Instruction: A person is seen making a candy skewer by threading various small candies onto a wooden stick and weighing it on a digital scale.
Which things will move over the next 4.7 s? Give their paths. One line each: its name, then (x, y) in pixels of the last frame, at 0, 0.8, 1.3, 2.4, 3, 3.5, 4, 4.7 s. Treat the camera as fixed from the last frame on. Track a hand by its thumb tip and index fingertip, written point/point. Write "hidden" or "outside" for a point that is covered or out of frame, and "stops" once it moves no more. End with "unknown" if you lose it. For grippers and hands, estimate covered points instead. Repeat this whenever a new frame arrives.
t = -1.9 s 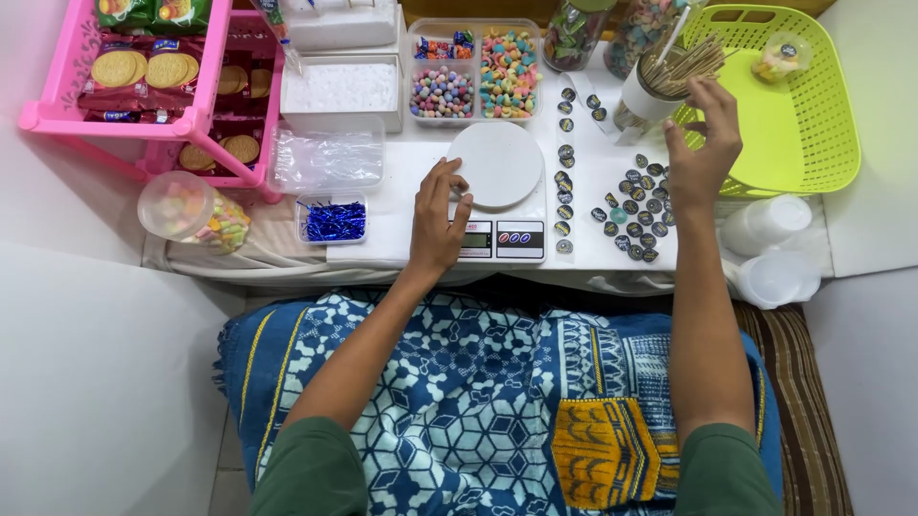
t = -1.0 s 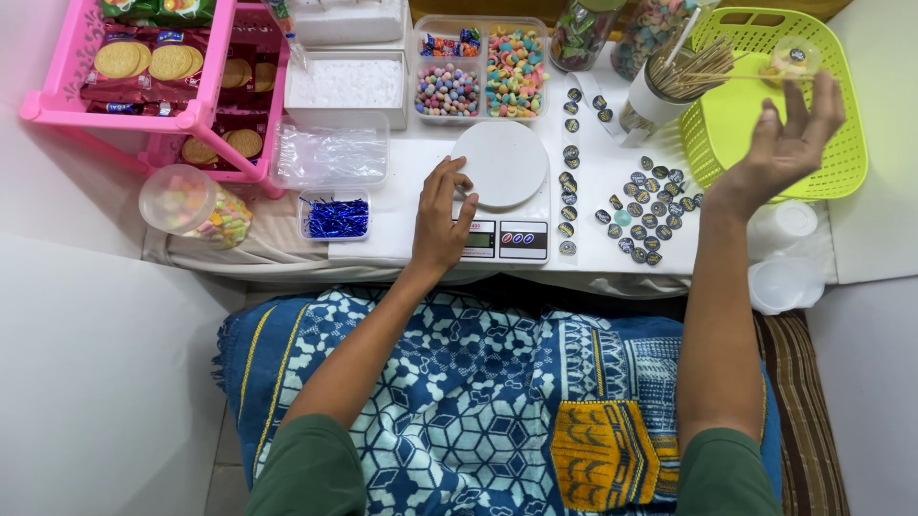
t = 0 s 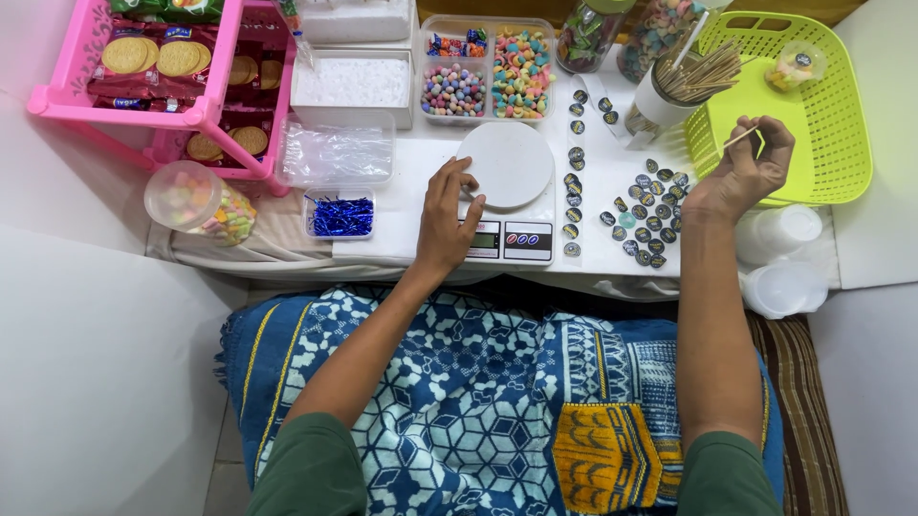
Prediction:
wooden skewer: (740, 138) (529, 165) (533, 169) (528, 171) (529, 170) (529, 170) (527, 167) (532, 158)
left hand: (481, 195)/(476, 188) (484, 196)/(476, 192) (479, 193)/(475, 192) (448, 38)/(465, 4) (441, 40)/(458, 29) (443, 41)/(451, 34) (442, 38)/(449, 28) (483, 143)/(487, 134)
right hand: (734, 129)/(763, 123) (568, 173)/(563, 175) (570, 174)/(569, 179) (573, 181)/(564, 178) (573, 182)/(563, 178) (572, 180)/(564, 178) (572, 180)/(564, 177) (574, 166)/(570, 172)

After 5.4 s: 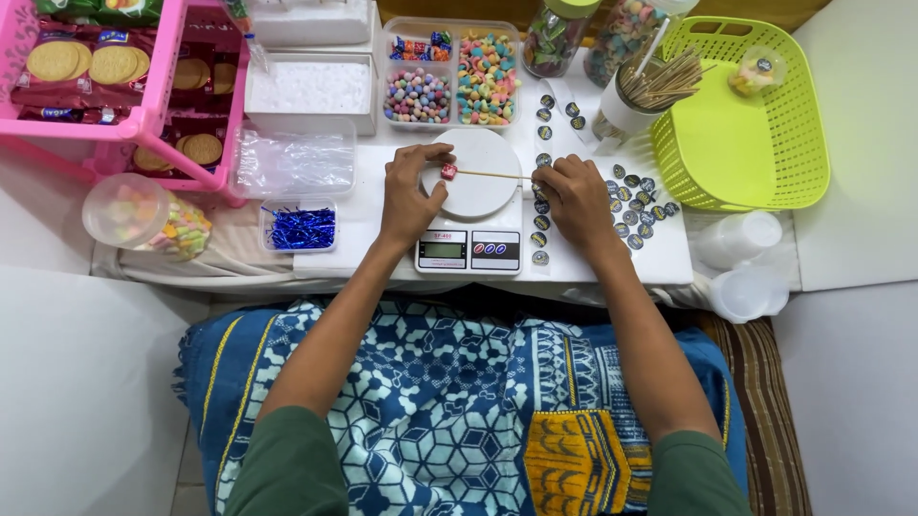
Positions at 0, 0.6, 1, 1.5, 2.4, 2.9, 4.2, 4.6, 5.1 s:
wooden skewer: (495, 175) (494, 173) (498, 175) (497, 183) (478, 184) (480, 192) (513, 178) (519, 177) (505, 186)
red cube candy: (449, 171) (449, 166) (453, 167) (463, 176) (469, 181) (480, 192) (514, 181) (519, 178) (505, 186)
left hand: (442, 185)/(451, 150) (443, 169)/(446, 150) (450, 173)/(451, 153) (462, 181)/(460, 159) (469, 188)/(464, 166) (479, 203)/(479, 189) (444, 26)/(439, 22) (459, 12)/(460, 12) (451, 157)/(458, 131)
right hand: (538, 177)/(535, 182) (539, 177)/(537, 184) (540, 175)/(538, 181) (524, 184)/(520, 187) (515, 187)/(519, 179) (482, 199)/(485, 192) (514, 183)/(516, 178) (520, 179)/(520, 176) (504, 189)/(506, 184)

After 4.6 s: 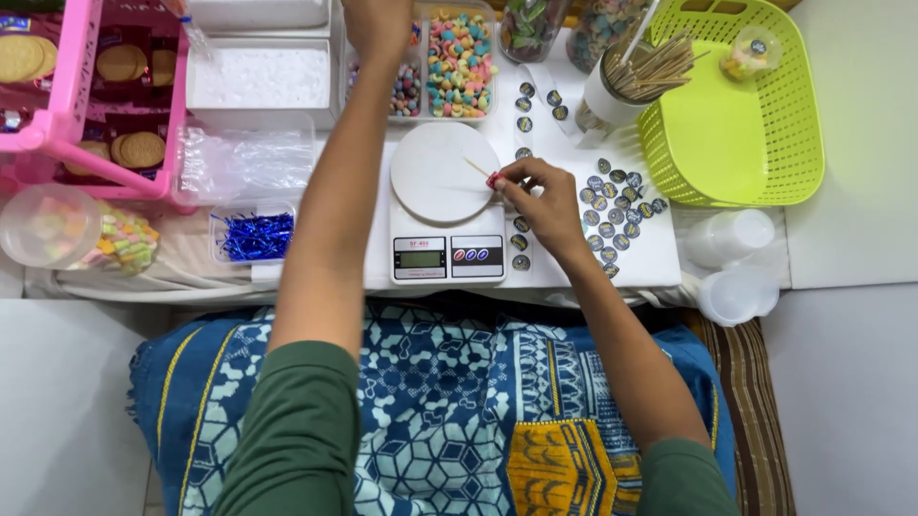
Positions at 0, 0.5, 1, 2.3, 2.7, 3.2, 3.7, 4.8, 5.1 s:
wooden skewer: (493, 179) (478, 190) (477, 195) (486, 195) (484, 200) (485, 202) (484, 200) (488, 199) (491, 196)
red cube candy: (493, 181) (478, 190) (479, 198) (484, 193) (483, 200) (484, 202) (481, 199) (488, 197) (489, 196)
green cube candy: hidden (422, 152) (436, 174) hidden (470, 197) (471, 196) (469, 195) (476, 191) (476, 190)
left hand: outside (416, 161)/(422, 133) (436, 179)/(442, 166) (456, 193)/(480, 188) (467, 199)/(476, 184) (470, 199)/(475, 185) (468, 199)/(473, 181) (442, 156)/(433, 126) (416, 49)/(417, 41)
right hand: (494, 182)/(495, 178) (477, 193)/(479, 188) (479, 196)/(481, 194) (486, 192)/(485, 192) stops

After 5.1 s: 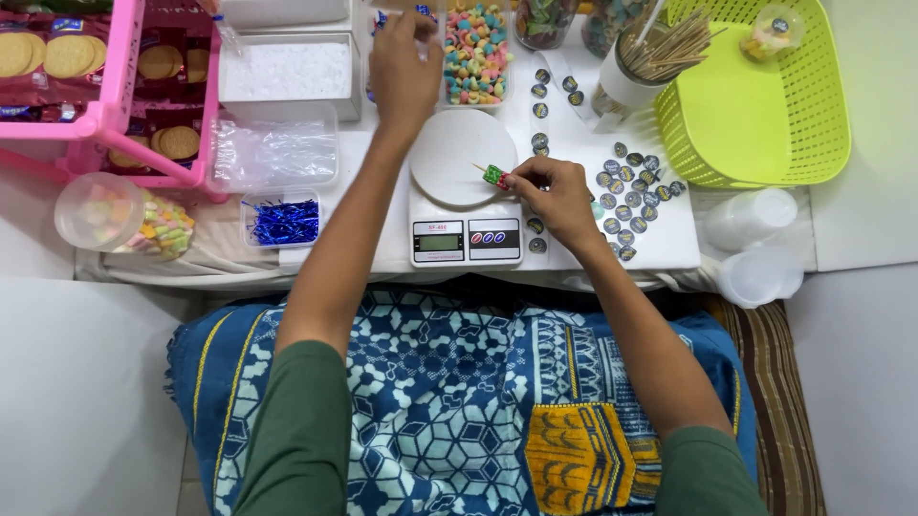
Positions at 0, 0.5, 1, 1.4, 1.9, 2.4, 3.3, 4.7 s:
orange cube candy: hidden hidden hidden hidden (460, 165) (461, 163) (477, 179) (482, 184)
left hand: (432, 40)/(433, 32) (427, 28)/(420, 24) (400, 34)/(412, 13) (414, 62)/(421, 79) (449, 165)/(469, 157) (465, 160)/(472, 149) (485, 180)/(490, 166) (488, 187)/(493, 175)
right hand: (504, 178)/(504, 179) (501, 179)/(502, 185) (499, 183)/(500, 187) (501, 183)/(500, 187) (498, 185)/(500, 189) (500, 181)/(501, 186) (511, 181)/(507, 184) (517, 193)/(510, 191)

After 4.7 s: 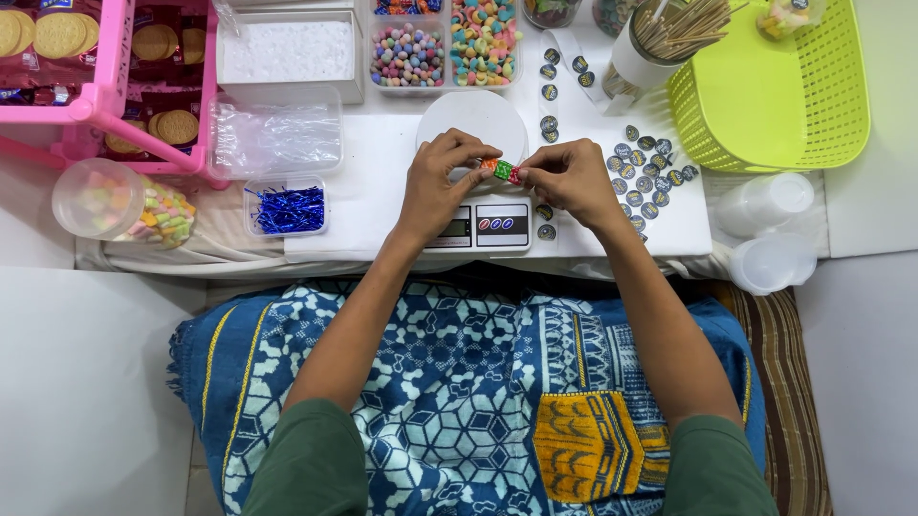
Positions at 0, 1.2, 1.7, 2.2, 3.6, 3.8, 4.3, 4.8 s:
blue cube candy: hidden hidden hidden hidden (449, 125) (463, 145) stops
left hand: (495, 170)/(501, 157) (499, 174)/(502, 156) (499, 165)/(486, 118) outside (449, 133)/(453, 112) (462, 153)/(468, 135) (459, 154)/(470, 144) (461, 146)/(469, 145)

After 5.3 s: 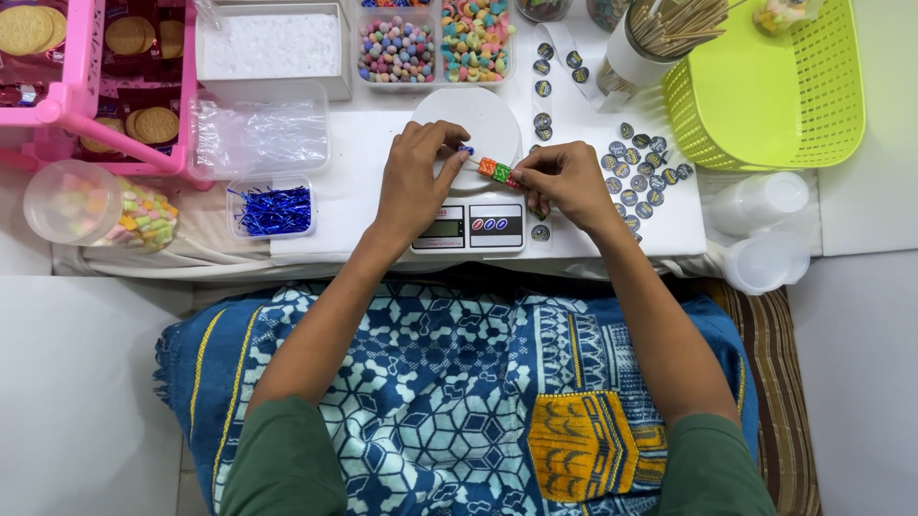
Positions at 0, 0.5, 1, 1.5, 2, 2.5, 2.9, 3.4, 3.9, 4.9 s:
red cube candy: (514, 179) (515, 177) (517, 180) (517, 177) (507, 166) stops
green cube candy: (502, 173) (504, 170) (505, 174) (504, 172) (493, 164) stops
left hand: (465, 148)/(468, 138) (472, 157)/(476, 138) (470, 166)/(478, 153) (470, 166)/(479, 155) (459, 167)/(465, 148) (454, 167)/(460, 151) (461, 171)/(468, 145) (465, 170)/(469, 152) (458, 177)/(464, 141) (398, 189)/(392, 159)
right hand: (517, 179)/(512, 177) (519, 176)/(515, 176) (521, 180)/(516, 179) (523, 173)/(515, 173) (520, 170)/(518, 153) (517, 162)/(510, 150) (510, 161)/(508, 145) (504, 165)/(505, 149) (509, 161)/(513, 145) (518, 146)/(513, 143)

